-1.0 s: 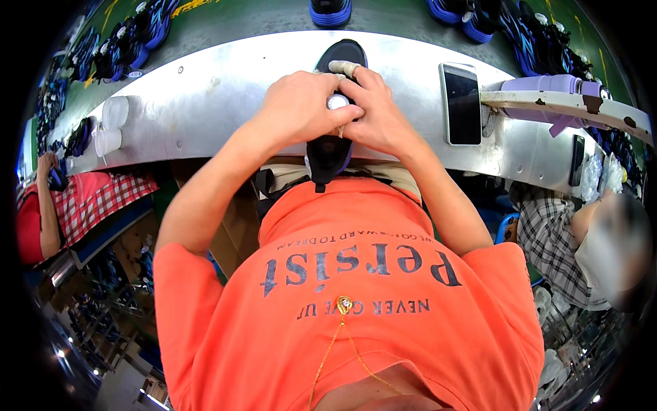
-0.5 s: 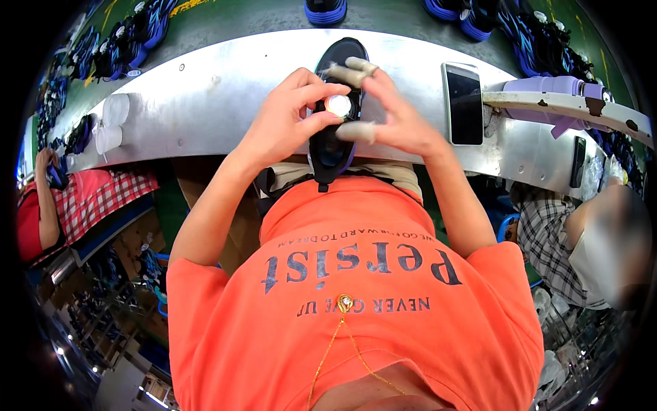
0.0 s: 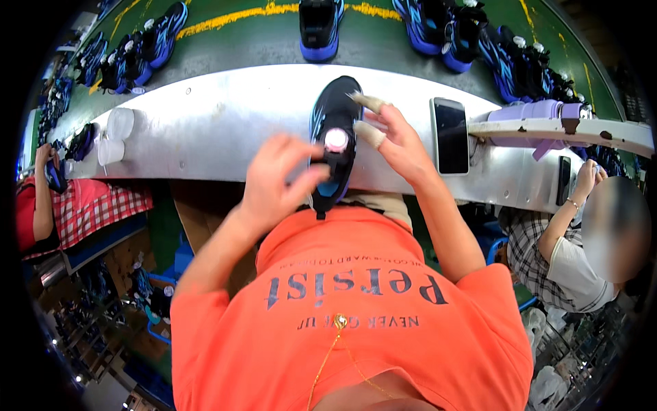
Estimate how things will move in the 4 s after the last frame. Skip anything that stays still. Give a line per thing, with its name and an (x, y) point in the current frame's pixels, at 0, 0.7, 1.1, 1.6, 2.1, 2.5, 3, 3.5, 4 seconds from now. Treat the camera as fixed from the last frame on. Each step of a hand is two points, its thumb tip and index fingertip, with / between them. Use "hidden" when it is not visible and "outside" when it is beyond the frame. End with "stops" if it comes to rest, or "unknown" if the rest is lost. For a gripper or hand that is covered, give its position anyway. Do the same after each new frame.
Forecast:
black and blue sneaker with white dial: (335, 144) (277, 8) (257, 16) stops
black and blue sneaker with white dial: (423, 25) (416, 14) (348, 85) (306, 95) (306, 95) (306, 95) (306, 95) (317, 106) (336, 122)
black and blue sneaker with white dial: (463, 36) (446, 13) (398, 88) (353, 134) (356, 141) (360, 132) (368, 130) (364, 151) (364, 151)
left hand: (325, 179)/(325, 152) (275, 32)/(272, 17) (328, 126)/(311, 96) (314, 145)/(314, 132) (336, 135)/(325, 145) (352, 161)/(353, 169) (364, 162)/(365, 169) (295, 117)/(290, 105) (309, 109)/(306, 110)
right hand: (356, 130)/(354, 99) (428, 45)/(442, 22) (358, 141)/(365, 123) (393, 141)/(377, 100) (373, 152)/(357, 124) (365, 145)/(354, 123) (369, 151)/(371, 130) (351, 103)/(325, 72) (357, 124)/(335, 106)

